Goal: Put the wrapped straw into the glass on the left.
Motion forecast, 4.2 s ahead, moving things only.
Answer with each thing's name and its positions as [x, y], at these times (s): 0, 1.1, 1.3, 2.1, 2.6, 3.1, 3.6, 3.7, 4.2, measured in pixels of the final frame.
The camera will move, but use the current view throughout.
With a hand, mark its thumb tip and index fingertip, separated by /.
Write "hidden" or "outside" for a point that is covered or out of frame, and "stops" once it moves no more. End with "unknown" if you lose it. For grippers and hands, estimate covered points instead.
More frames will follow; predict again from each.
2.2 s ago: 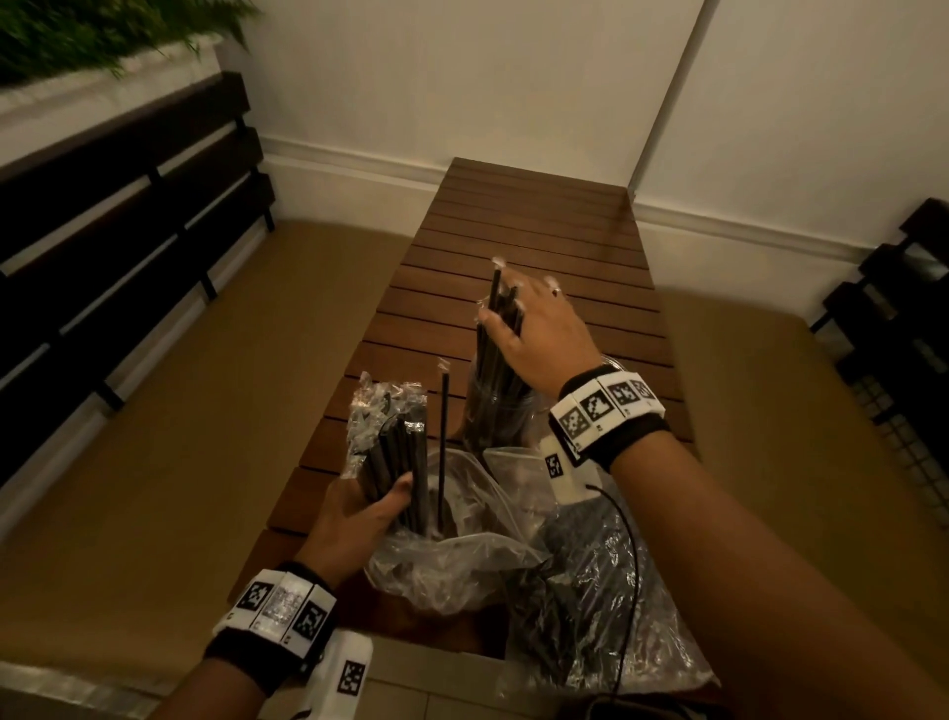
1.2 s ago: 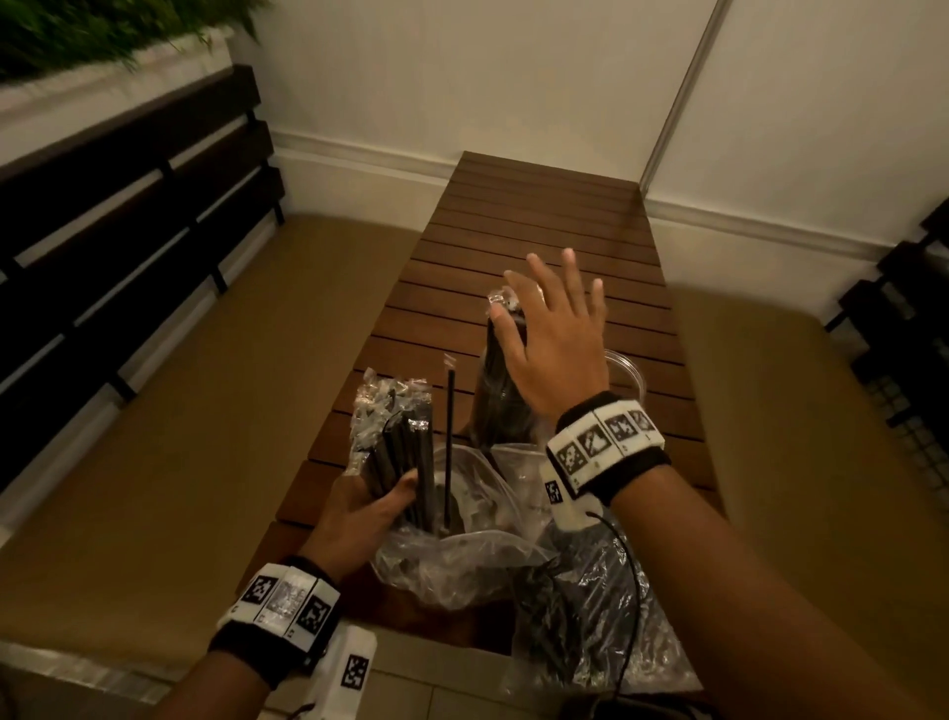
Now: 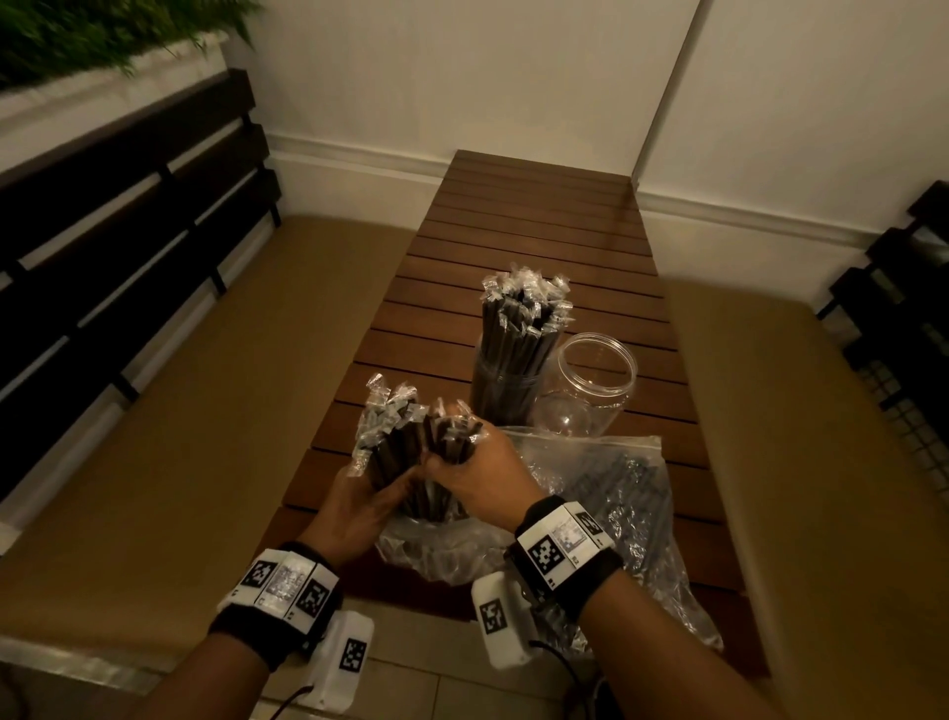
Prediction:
bundle of wrapped black straws: [446, 457] [602, 298] [650, 193] [619, 189] [566, 272] [542, 302] [517, 350] [518, 353] hidden
left hand: [429, 465]/[435, 441] [430, 461]/[436, 463] [429, 465]/[437, 458] [430, 470]/[438, 460] [423, 467]/[438, 462] [424, 462]/[435, 464] [428, 459]/[434, 460] [425, 465]/[436, 462] [442, 474]/[426, 437]
right hand: [414, 455]/[423, 434] [571, 255]/[566, 266] [634, 139]/[628, 138] [598, 146]/[603, 149] [542, 245]/[533, 261] [523, 218]/[577, 164] [495, 288]/[506, 262] [492, 298]/[505, 269] [387, 472]/[400, 423]

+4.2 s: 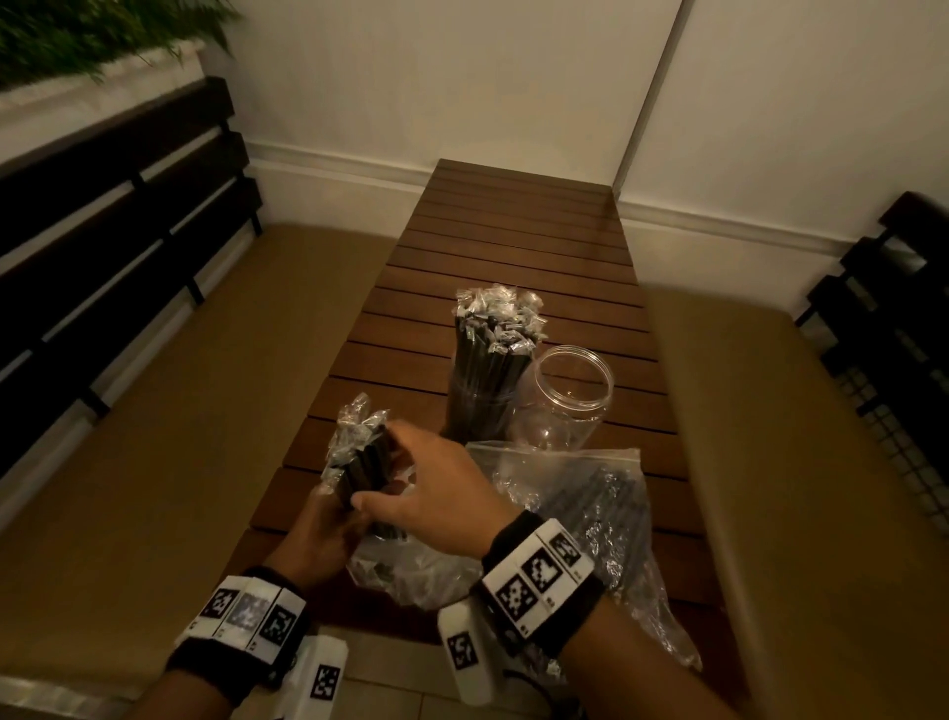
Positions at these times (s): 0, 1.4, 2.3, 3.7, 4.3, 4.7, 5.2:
bundle of wrapped black straws: [360, 450] [343, 475] [343, 481] [342, 474] stops
bundle of wrapped black straws: hidden [395, 481] [593, 247] [585, 200] [584, 200] [570, 198] [558, 229]
left hand: [408, 497]/[391, 459] [400, 499]/[396, 458] [379, 492]/[397, 507] stops
right hand: [351, 495]/[366, 443] [362, 485]/[369, 457] [604, 178]/[591, 182] [555, 130]/[560, 169] [550, 148]/[559, 185] [536, 164]/[544, 166] [519, 211]/[521, 214]

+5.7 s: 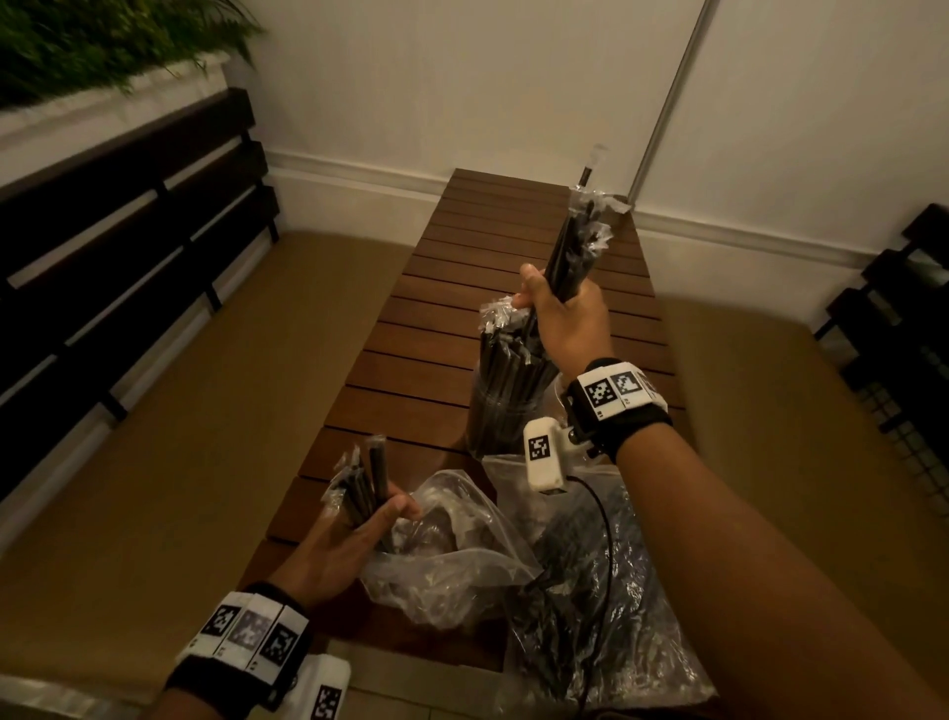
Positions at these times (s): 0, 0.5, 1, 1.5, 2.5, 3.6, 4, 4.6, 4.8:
bundle of wrapped black straws: [363, 484] [360, 483] [364, 481] [362, 482] [379, 472] [469, 428] [639, 327] [621, 327] [619, 313]
bundle of wrapped black straws: [558, 290] [559, 292] [538, 319] [538, 314] [508, 376] hidden hidden hidden hidden
left hand: [398, 500]/[415, 516] [396, 498]/[414, 516] [398, 497]/[416, 515] [399, 497]/[415, 514] [410, 494]/[422, 511] [456, 522]/[445, 480] [407, 455]/[410, 428] [469, 402]/[480, 347] [478, 417]/[492, 359]
right hand: [525, 263]/[518, 292] [532, 266]/[547, 308] [510, 293]/[518, 334] [531, 247]/[530, 257] [471, 317]/[485, 299] [453, 392]/[442, 408] [634, 263]/[618, 289] [614, 256]/[607, 301] [615, 248]/[605, 296]

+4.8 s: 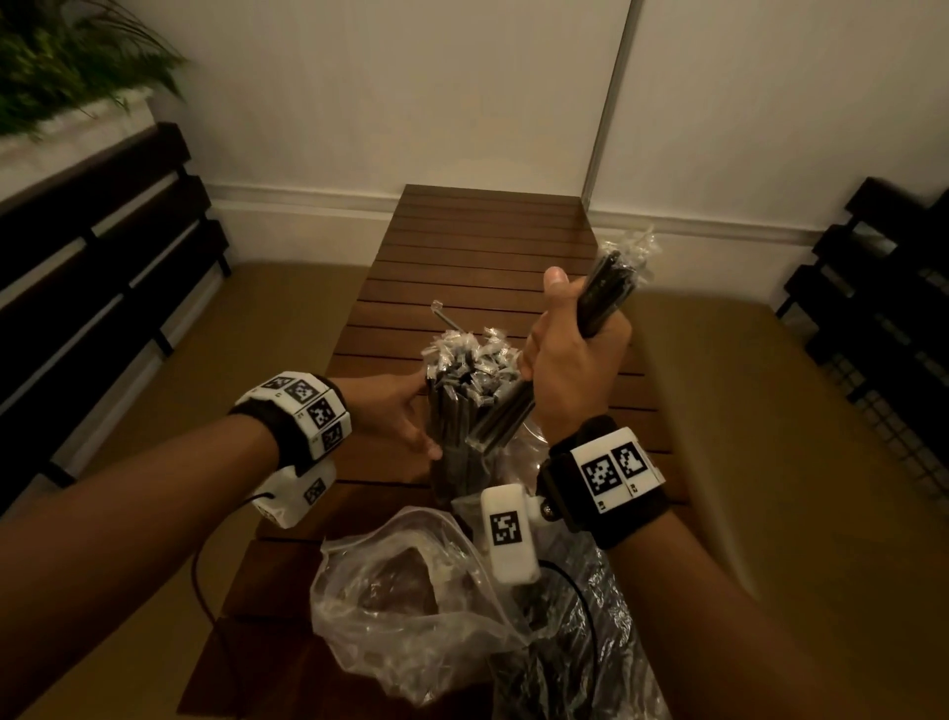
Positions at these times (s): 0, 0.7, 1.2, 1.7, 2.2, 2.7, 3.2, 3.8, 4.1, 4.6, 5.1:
bundle of wrapped black straws: [564, 341] [514, 363] [488, 376] [468, 396] hidden hidden hidden hidden hidden hidden hidden
single wrapped black straw: [448, 319] [448, 319] [448, 319] [448, 319] [448, 319] [476, 287] [496, 221] [478, 274] hidden hidden hidden
left hand: [437, 457]/[448, 389] [445, 451]/[457, 416] [448, 452]/[460, 420] [447, 450]/[459, 421] [447, 451]/[461, 404] [445, 452]/[459, 401] [445, 450]/[457, 393] [444, 449]/[458, 395] [446, 449]/[456, 389] [447, 452]/[452, 390] [443, 454]/[448, 383]
right hand: [551, 272]/[545, 325] [491, 324]/[488, 353] [455, 363]/[468, 326] [447, 359]/[451, 318] [500, 275]/[477, 322] [482, 286]/[459, 288] [478, 290]/[476, 270] [455, 172]/[500, 106] [411, 277]/[426, 269] [407, 344]/[426, 330] [424, 353]/[440, 372]

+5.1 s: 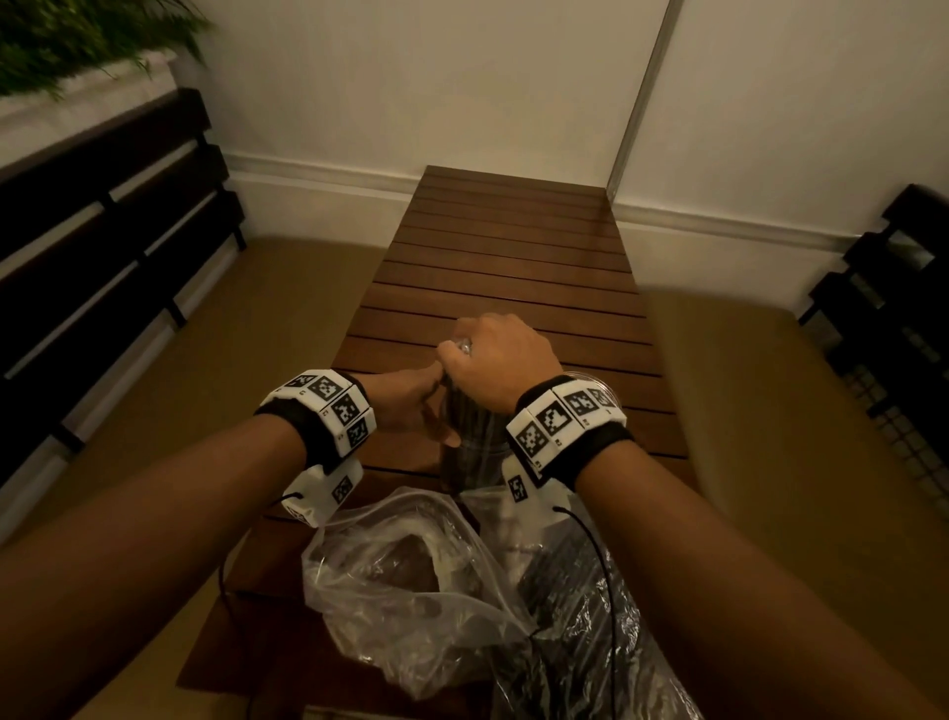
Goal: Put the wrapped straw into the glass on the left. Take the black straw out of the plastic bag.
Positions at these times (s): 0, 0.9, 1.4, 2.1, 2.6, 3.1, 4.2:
zip bag of black straws: [581, 609] [579, 642] [605, 655] [850, 707] outside outside outside
left hand: [456, 446]/[465, 373] [337, 389]/[353, 363] outside [720, 584]/[727, 599] [653, 539]/[654, 572] [669, 557]/[659, 576] [656, 564]/[649, 581]
right hand: [444, 340]/[460, 361] [568, 511]/[549, 494] [575, 513]/[569, 518] [731, 550]/[731, 554] [706, 625]/[685, 616] [673, 584]/[662, 600] [661, 578]/[665, 593]

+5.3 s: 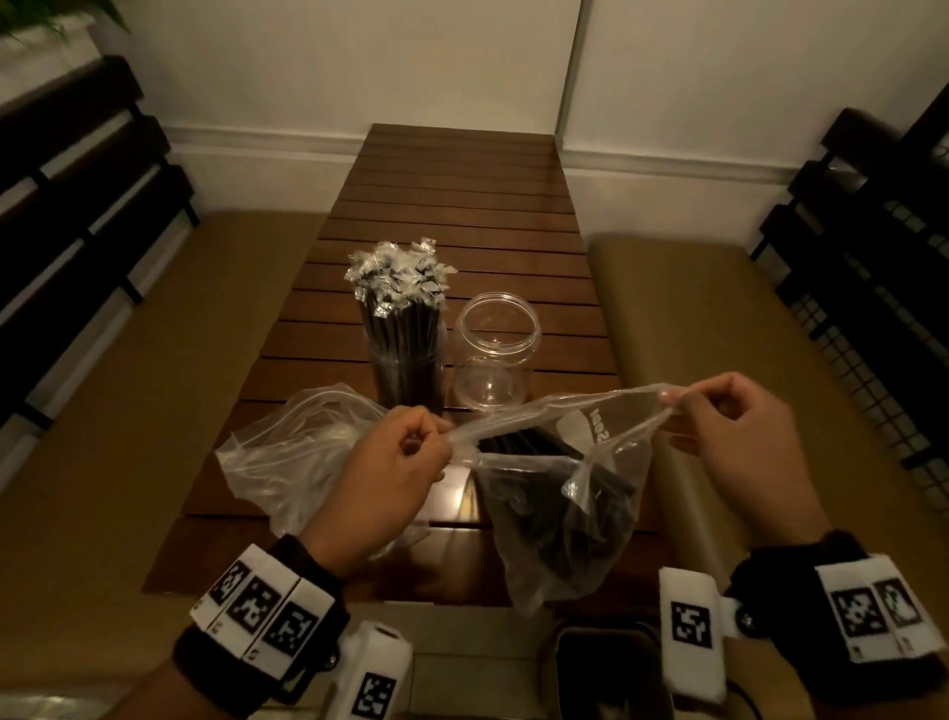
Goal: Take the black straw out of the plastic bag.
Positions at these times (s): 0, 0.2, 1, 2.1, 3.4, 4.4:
zip bag of black straws: [560, 490] [555, 487] [572, 460] [507, 449] [519, 470] [512, 475]
left hand: [450, 430]/[444, 461] [459, 437]/[455, 462] [550, 546]/[558, 446] [520, 511]/[505, 433] [522, 513]/[467, 406] [532, 536]/[490, 476]
right hand: [669, 386]/[667, 395] [669, 471]/[654, 438] [607, 457]/[613, 426] [548, 497]/[533, 492] [539, 519]/[553, 496] [517, 539]/[530, 432]

